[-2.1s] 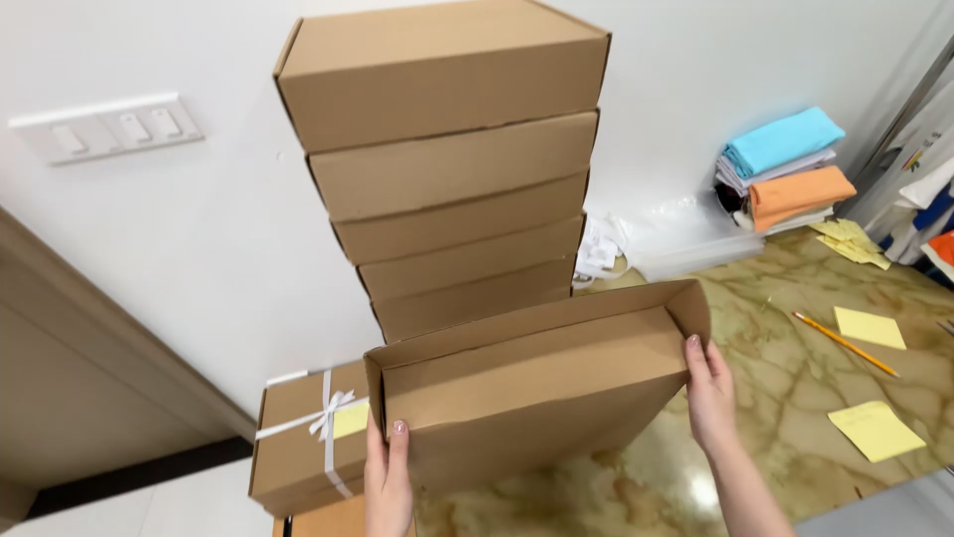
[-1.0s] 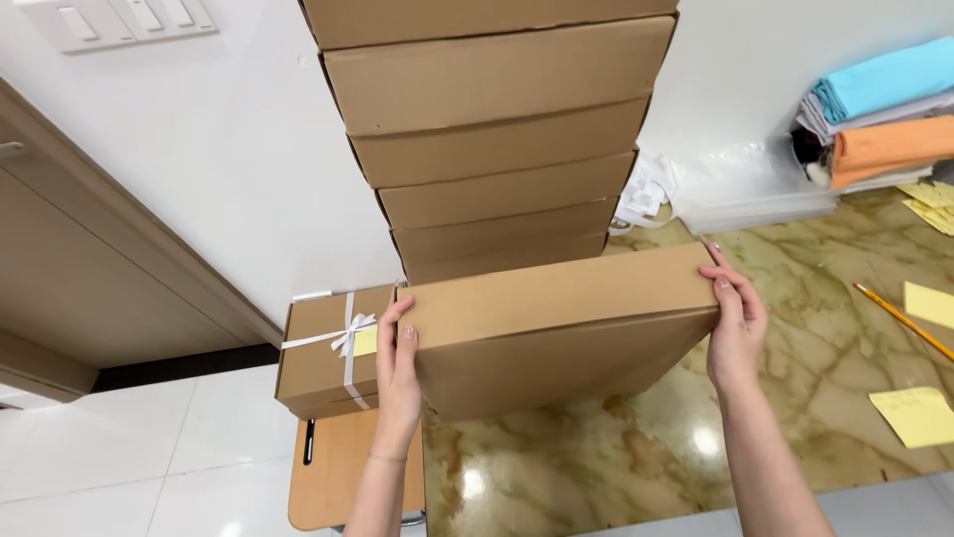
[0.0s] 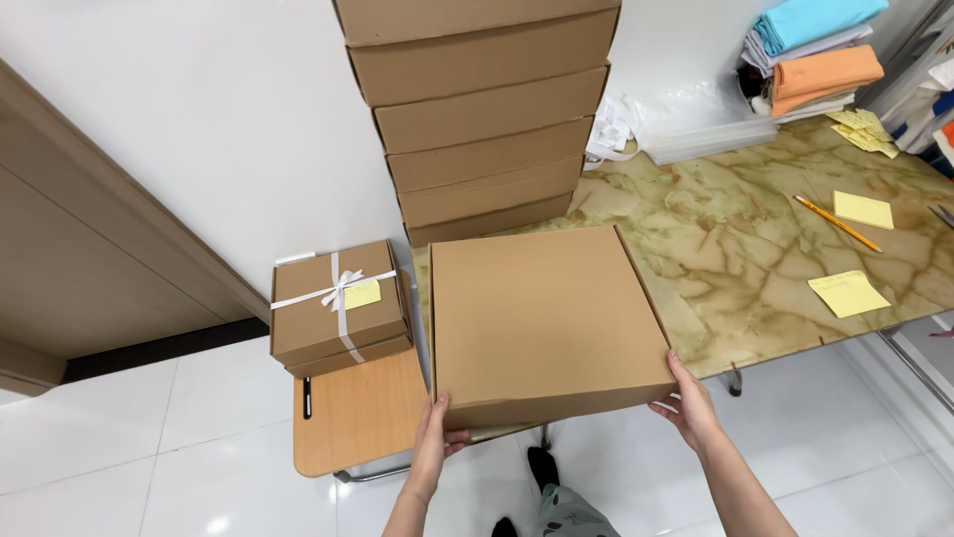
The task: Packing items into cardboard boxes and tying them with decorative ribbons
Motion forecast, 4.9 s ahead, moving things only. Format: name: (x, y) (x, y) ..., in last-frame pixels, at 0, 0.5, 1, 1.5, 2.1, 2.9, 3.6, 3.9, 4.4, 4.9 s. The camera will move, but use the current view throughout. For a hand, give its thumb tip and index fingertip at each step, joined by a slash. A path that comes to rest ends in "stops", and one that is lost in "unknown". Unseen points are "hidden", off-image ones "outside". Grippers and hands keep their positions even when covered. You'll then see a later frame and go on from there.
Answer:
plain cardboard box: (544, 325) (607, 172) outside outside outside outside hidden hidden hidden hidden
left hand: (443, 395)/(451, 393) (436, 330)/(407, 278) outside outside outside (474, 285)/(479, 267) (506, 324)/(514, 312) (455, 364)/(465, 351) (286, 420)/(297, 407) (246, 396)/(256, 402)
right hand: (670, 351)/(659, 358) (792, 265)/(775, 251) outside outside outside (669, 265)/(645, 255) (712, 311)/(690, 300) (649, 305)/(627, 301) (447, 318)/(439, 321) (376, 326)/(381, 325)

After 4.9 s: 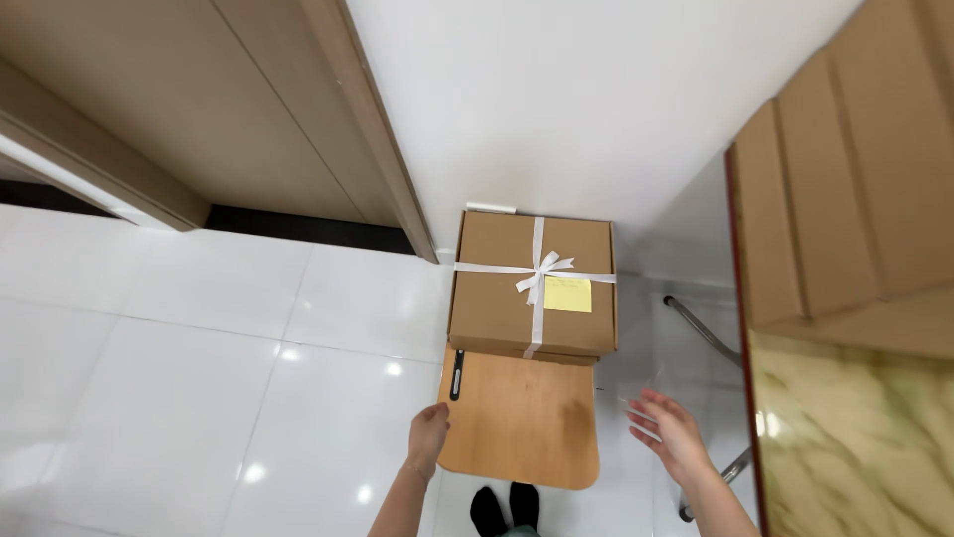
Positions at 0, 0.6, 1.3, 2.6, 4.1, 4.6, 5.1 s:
cardboard gift box: (534, 283) (536, 279) (520, 354) outside outside stops
white ribbon: (541, 272) (541, 272) (523, 323) outside outside outside outside
yellow sticky note with handwriting: (568, 294) (568, 294) (562, 343) outside outside stops
left hand: (444, 407)/(444, 405) (457, 317)/(454, 320) (407, 395)/(407, 405) unknown
right hand: (644, 401)/(641, 392) (613, 325)/(618, 334) (635, 388)/(642, 414) outside outside outside outside

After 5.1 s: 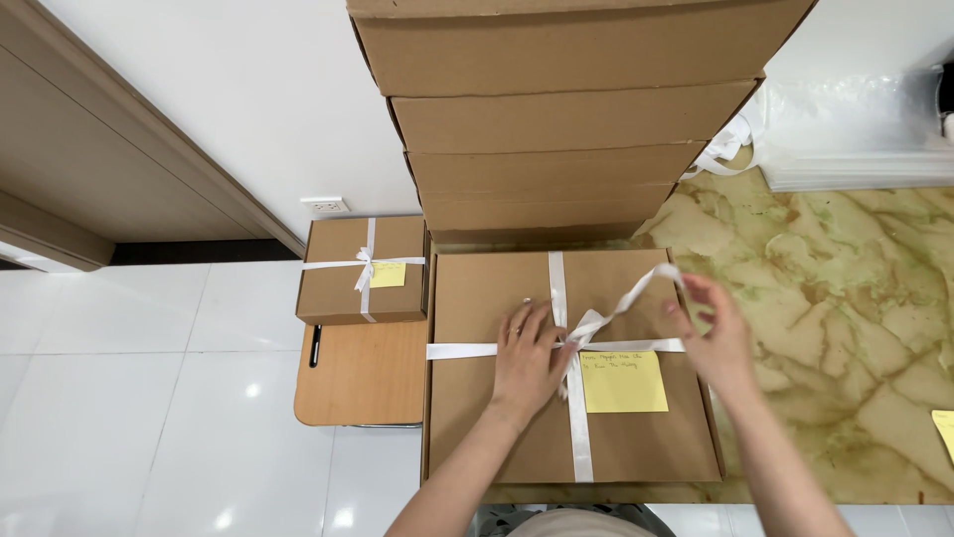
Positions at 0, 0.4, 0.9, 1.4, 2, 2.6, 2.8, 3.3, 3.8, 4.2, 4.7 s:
white ribbon: (575, 342) (577, 337) (572, 342) (569, 344) (567, 345) (567, 343) (570, 345) (551, 344) (544, 344) (538, 344) (523, 340)
left hand: (573, 352)/(562, 334) (579, 315)/(566, 314) (556, 336)/(548, 327) (565, 347)/(558, 344) (561, 345)/(553, 345) (567, 345)/(558, 342) (562, 343)/(560, 337) (544, 347)/(539, 345) (540, 347)/(532, 344) (533, 346)/(525, 347) (520, 342)/(513, 340)
right hand: (665, 306)/(685, 278) (609, 341)/(613, 312) (657, 299)/(677, 280) (579, 346)/(579, 343) (574, 349)/(578, 347) (599, 339)/(598, 319) (596, 334)/(595, 317) (595, 333)/(592, 316) (594, 334)/(591, 317) (593, 334)/(589, 318) (532, 348)/(527, 339)

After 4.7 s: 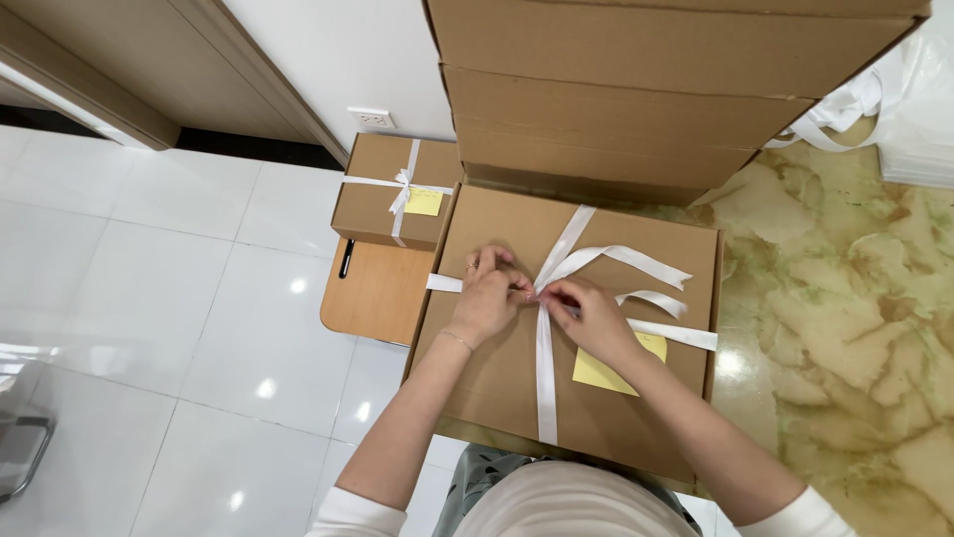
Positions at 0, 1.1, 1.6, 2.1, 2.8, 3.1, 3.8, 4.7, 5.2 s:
white ribbon: (540, 295) (551, 295) (560, 305) (555, 295) (546, 311) (562, 306) (551, 292) (798, 116) (771, 228)
left hand: (536, 297)/(530, 293) (516, 302)/(515, 294) (552, 316)/(546, 294) (523, 266)/(526, 261) (549, 293)/(530, 286) (582, 258)/(575, 280) (519, 312)/(508, 290) (733, 161)/(792, 140) (647, 269)/(666, 304)
right hand: (546, 306)/(543, 296) (571, 305)/(574, 297) (574, 320)/(579, 302) (609, 320)/(612, 307) (550, 483)/(551, 483) (662, 426)/(655, 423) (603, 302)/(614, 301) outside outside

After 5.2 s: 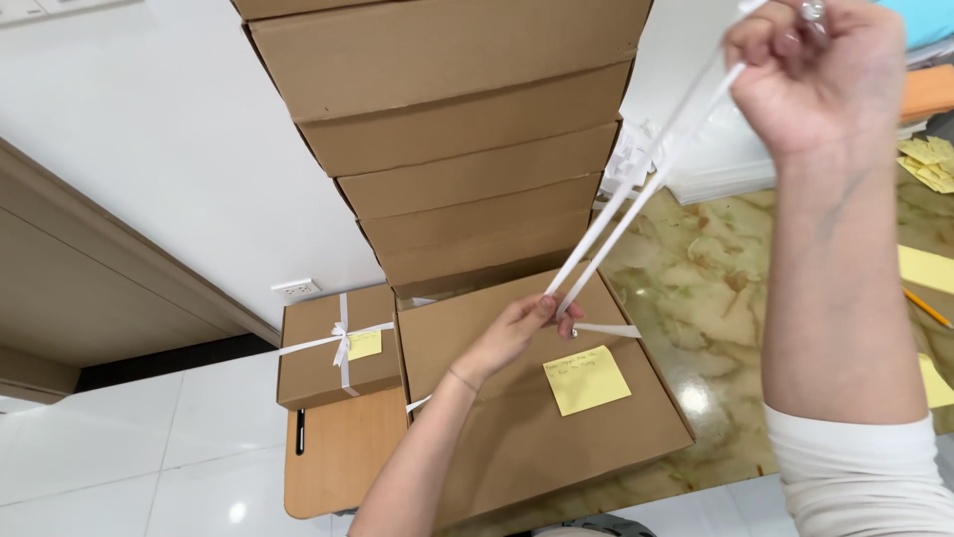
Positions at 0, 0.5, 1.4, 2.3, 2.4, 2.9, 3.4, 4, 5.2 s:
white ribbon: (604, 239) (552, 81) (477, 130) (578, 235) (612, 235) (757, 283) (797, 223) (639, 140) (616, 154)
left hand: (553, 296)/(579, 317) (541, 76)/(526, 141) (415, 12)/(363, 67) outside outside (780, 370)/(747, 201) (789, 152)/(806, 167) (660, 79)/(645, 97) (637, 219)/(637, 189)

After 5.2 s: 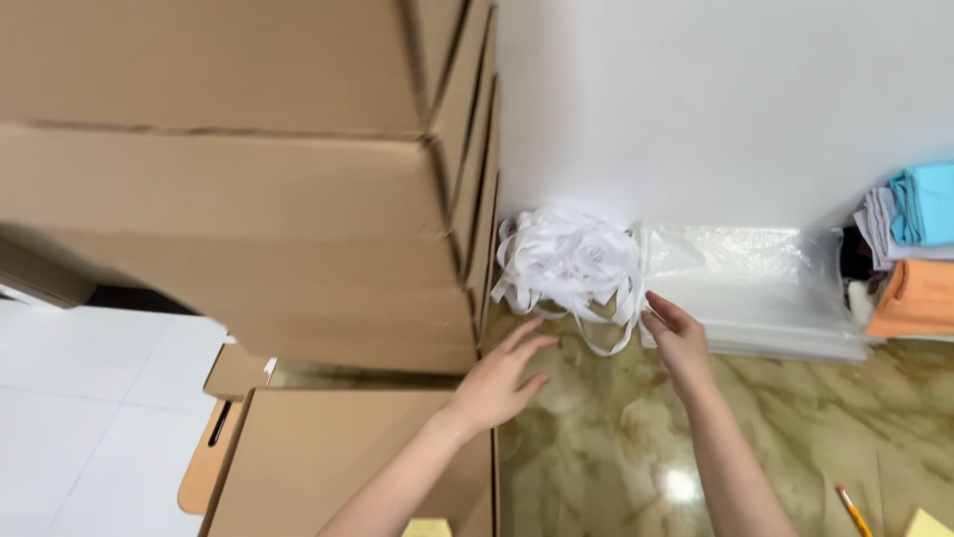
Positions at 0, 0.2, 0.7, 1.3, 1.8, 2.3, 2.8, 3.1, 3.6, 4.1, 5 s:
cardboard gift box: (350, 465) (350, 465) outside (413, 463) stops
yellow sticky note with handwriting: (428, 528) (428, 528) (428, 528) outside outside outside outside outside outside outside outside
left hand: (541, 379)/(557, 338) (424, 438)/(432, 425) outside/(226, 505) outside/(215, 499) outside outside outside outside outside outside outside
right hand: (641, 314)/(647, 293) (593, 404)/(587, 389) outside/(520, 529) outside outside outside outside outside outside outside outside

